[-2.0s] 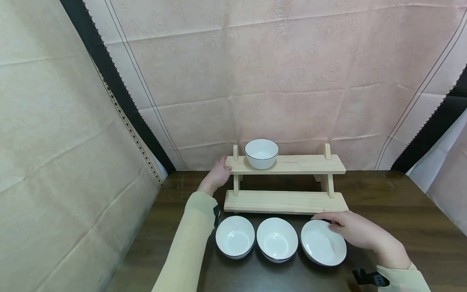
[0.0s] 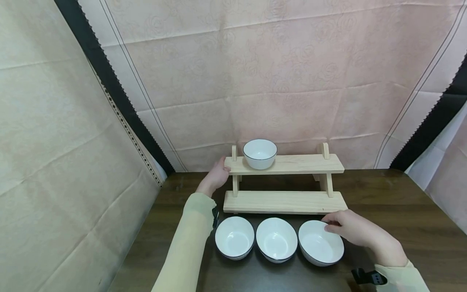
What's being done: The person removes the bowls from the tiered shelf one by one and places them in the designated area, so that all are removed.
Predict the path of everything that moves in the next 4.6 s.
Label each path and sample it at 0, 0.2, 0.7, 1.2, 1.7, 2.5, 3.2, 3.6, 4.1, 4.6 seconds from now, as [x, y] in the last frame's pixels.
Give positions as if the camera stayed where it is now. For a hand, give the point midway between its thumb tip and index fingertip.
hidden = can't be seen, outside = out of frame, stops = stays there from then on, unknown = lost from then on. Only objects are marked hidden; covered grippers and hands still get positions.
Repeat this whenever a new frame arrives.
right hand: [322, 229] [321, 229] [317, 222] [317, 216] [308, 187] [280, 148] [270, 149] stops

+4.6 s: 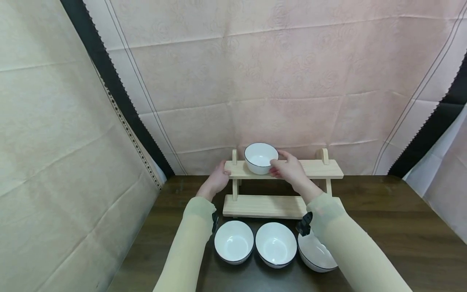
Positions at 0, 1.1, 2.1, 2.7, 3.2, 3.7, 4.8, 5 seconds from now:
white bowl with dark rim: [261, 158] [266, 159] [267, 160] [269, 162] [274, 169] [287, 176] [328, 203] [335, 208]
right hand: [272, 155] [277, 161] [278, 161] [281, 162] [285, 169] [299, 175] [339, 197] [345, 201]

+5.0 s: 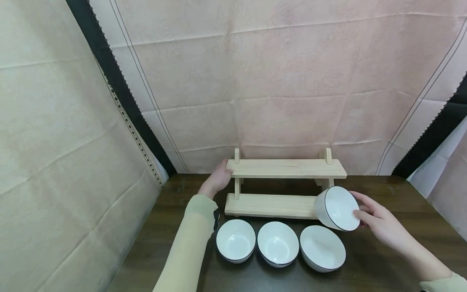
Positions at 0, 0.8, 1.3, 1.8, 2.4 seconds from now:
white bowl with dark rim: [338, 208] [365, 229] [370, 245] stops
right hand: [349, 201] [368, 210] [360, 222] [358, 227] [357, 230]

